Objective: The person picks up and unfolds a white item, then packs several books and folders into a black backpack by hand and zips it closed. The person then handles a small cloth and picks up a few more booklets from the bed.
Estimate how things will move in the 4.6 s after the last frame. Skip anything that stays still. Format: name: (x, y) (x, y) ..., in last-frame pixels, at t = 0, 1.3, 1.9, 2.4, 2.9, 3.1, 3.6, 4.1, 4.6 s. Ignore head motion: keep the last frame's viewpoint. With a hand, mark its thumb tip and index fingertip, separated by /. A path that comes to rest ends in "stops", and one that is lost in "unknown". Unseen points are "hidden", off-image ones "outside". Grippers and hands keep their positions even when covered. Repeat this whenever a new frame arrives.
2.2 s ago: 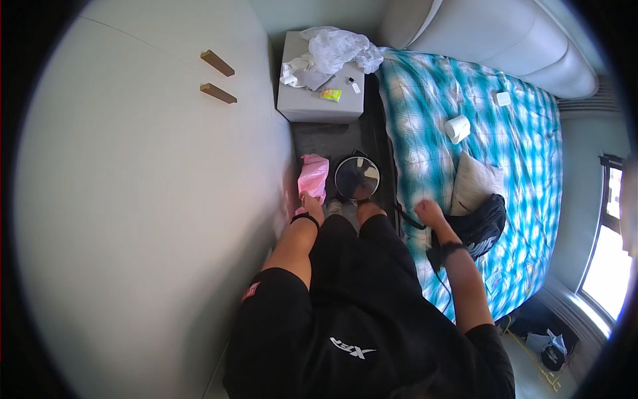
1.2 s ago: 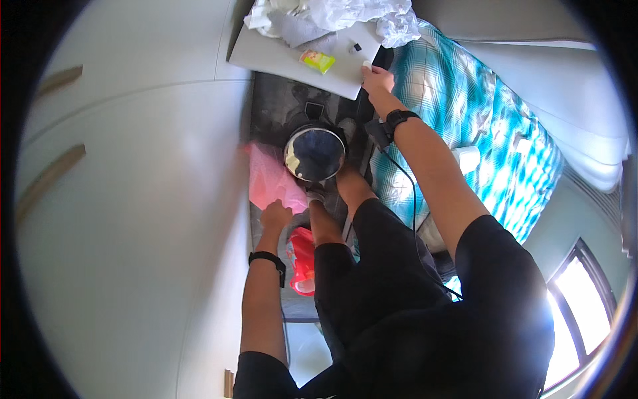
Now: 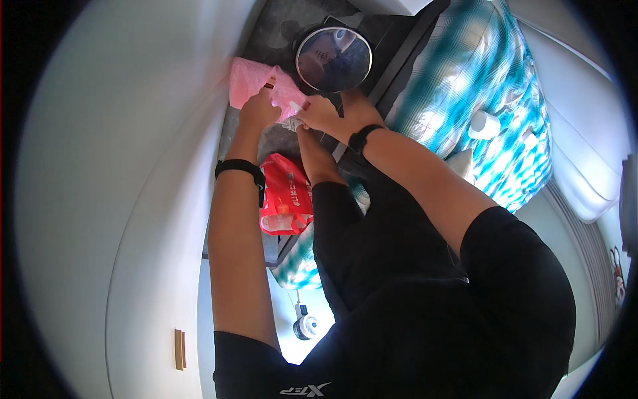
pink plastic bag: (263, 88) (262, 66) (241, 103) (249, 100) (247, 104) (246, 100) (253, 98) (247, 93) (270, 84)
nightstand drawer: hidden hidden (402, 1) (427, 15) (445, 11) (445, 11) (445, 11) (441, 6) (445, 12)
left hand: (273, 105)/(265, 91) (284, 79)/(284, 64) (259, 115)/(256, 112) (275, 118)/(271, 113) (273, 123)/(269, 117) (282, 125)/(280, 118) (299, 117)/(294, 106) (297, 99)/(295, 84) (307, 103)/(308, 85)
right hand: (298, 111)/(303, 113) (440, 19)/(446, 10) (408, 3)/outside (413, 50)/(419, 45) outside outside (399, 22)/(395, 22) (410, 27)/(419, 33) (405, 31)/(403, 24)

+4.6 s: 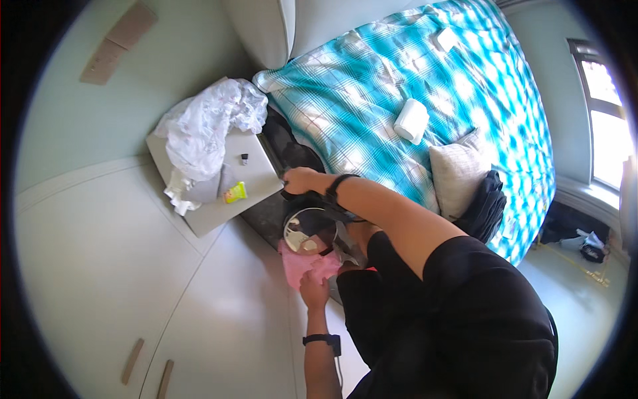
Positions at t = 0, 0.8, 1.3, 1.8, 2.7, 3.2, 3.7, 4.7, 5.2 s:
pink plastic bag: (307, 265) (291, 246) (290, 264) (273, 242) stops
white plastic cover with elastic edge: (207, 125) (207, 125) (207, 125) (208, 165) (453, 305) (441, 293) (434, 313) (464, 321) (466, 355)
left hand: (324, 276)/(313, 269) (291, 269)/(282, 264) (280, 274)/(274, 272) (249, 230)/(241, 224) (409, 254)/(406, 254) (342, 224)/(341, 217) (421, 291)/(411, 288) (367, 370)/(376, 365) (411, 374)/(400, 379)
right hand: (291, 187)/(285, 179) (403, 255)/(408, 253) (253, 139)/(255, 121) (235, 159)/(243, 160) (468, 312)/(466, 310) (483, 308)/(483, 304) (454, 287)/(446, 281) (501, 256)/(491, 261) (488, 302)/(473, 282)

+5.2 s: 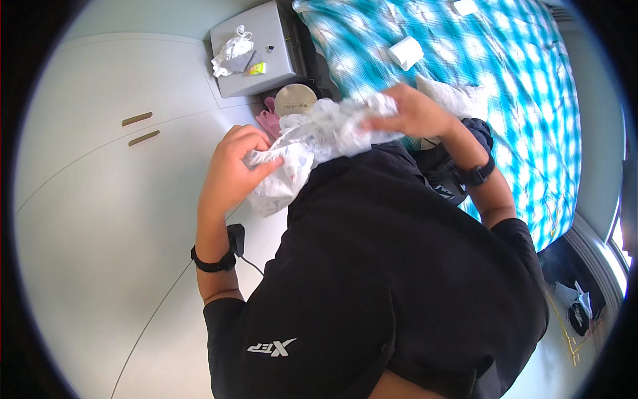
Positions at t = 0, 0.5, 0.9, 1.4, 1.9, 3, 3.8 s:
white plastic cover with elastic edge: (314, 143) (266, 126) (237, 149) (258, 131) (247, 133) (265, 140) (254, 153)
left hand: (275, 157)/(263, 149) (231, 155)/(220, 140) (222, 173)/(212, 177) (222, 160)/(218, 157) (210, 151)/(199, 136) (228, 115)/(235, 97) (265, 149)/(270, 133)
right hand: (369, 124)/(371, 117) (303, 94)/(313, 85) (264, 137)/(262, 120) (244, 199)/(233, 171) (270, 131)/(262, 55) (268, 174)/(249, 151) (258, 140)/(253, 127)

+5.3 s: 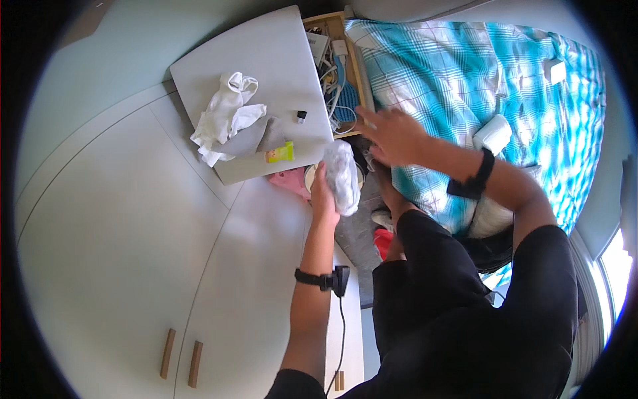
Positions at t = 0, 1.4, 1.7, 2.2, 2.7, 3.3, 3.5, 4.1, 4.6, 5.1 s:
nightstand drawer: (341, 78) (314, 60) (317, 67) (323, 79) (329, 91) (329, 91) (329, 91) hidden hidden hidden
black Nike backpack: (490, 251) (490, 251) (490, 251) (490, 251) (490, 251) (490, 251) (494, 252) (498, 259) (469, 270) (459, 284)
left hand: (319, 159)/(335, 156) (334, 115)/(326, 91) (339, 179)/(330, 160) (331, 229)/(323, 217) (314, 245)/(309, 242) (442, 227)/(442, 216) (502, 230)/(510, 207) (459, 294)/(465, 293) (419, 305)/(427, 302) (472, 266)/(474, 248)
right hand: (379, 148)/(354, 122) (338, 93)/(323, 106) (340, 126)/(345, 131) (435, 215)/(437, 214) (424, 272)/(419, 274) (420, 276)/(416, 275) (413, 284)/(410, 282) (452, 302)/(448, 297) (449, 284)/(455, 283) (441, 294)/(444, 286)

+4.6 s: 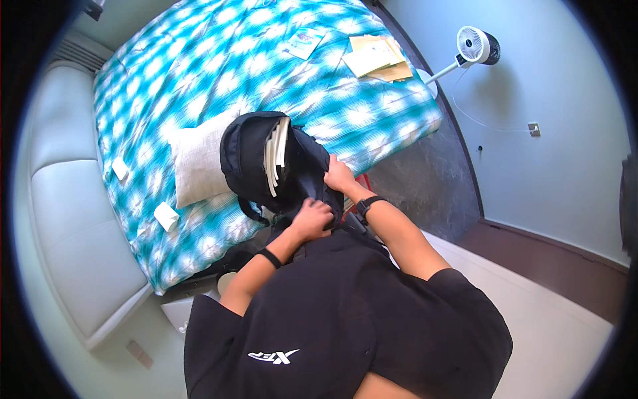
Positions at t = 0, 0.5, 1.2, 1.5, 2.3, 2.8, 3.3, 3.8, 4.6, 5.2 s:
black Nike backpack: (279, 167) (303, 173) (385, 104) (420, 108) (419, 111) (399, 117) (385, 137) (390, 145) (380, 143) (382, 145)
white and green books: (371, 58) (371, 58) (371, 58) (371, 58) (371, 58) (371, 58) (363, 65) (359, 72) (360, 70) (368, 75)
left hand: (327, 231)/(328, 218) (268, 170)/(248, 177) (339, 85)/(336, 87) (395, 111)/(385, 113) (412, 104)/(392, 101) (433, 131)/(432, 138) (431, 134)/(427, 135) (437, 133)/(431, 133) (432, 128)/(427, 131) (429, 129)/(423, 130)
right hand: (325, 171)/(334, 152) (344, 177)/(338, 170) (413, 132)/(406, 122) (432, 124)/(423, 116) (450, 119)/(445, 114) (443, 127)/(436, 117) (377, 57)/(376, 53) (371, 62)/(364, 51) (376, 69)/(367, 57) (377, 64)/(371, 54)

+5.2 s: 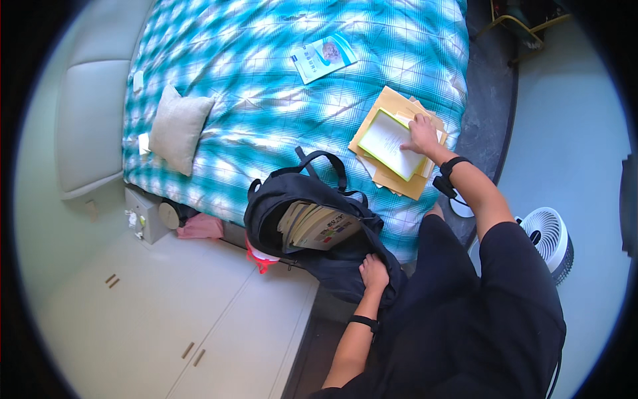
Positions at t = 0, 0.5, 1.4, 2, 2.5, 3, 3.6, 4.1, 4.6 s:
black Nike backpack: (319, 229) (324, 202) (337, 199) (355, 181) (338, 190) (355, 197) (339, 175) (307, 197) (324, 182)
white and green books: (393, 144) (396, 137) (327, 112) stops
light blue booklet: (324, 57) (324, 57) (321, 62) (219, 228) (261, 240) (266, 245) (263, 249) hidden hidden
left hand: (381, 260)/(376, 254) (387, 226)/(375, 223) (387, 223)/(384, 222) (390, 216)/(382, 210) (377, 217)/(373, 213) (388, 219)/(386, 215) (387, 219)/(385, 218) (376, 234)/(367, 219) (354, 153)/(347, 146)
right hand: (404, 144)/(412, 125) (403, 141)/(416, 122) (351, 38)/(354, 39) (223, 225)/(228, 213) (265, 242)/(266, 239) (277, 240)/(276, 238) (292, 269)/(292, 268) (334, 200)/(336, 201) (428, 136)/(448, 124)

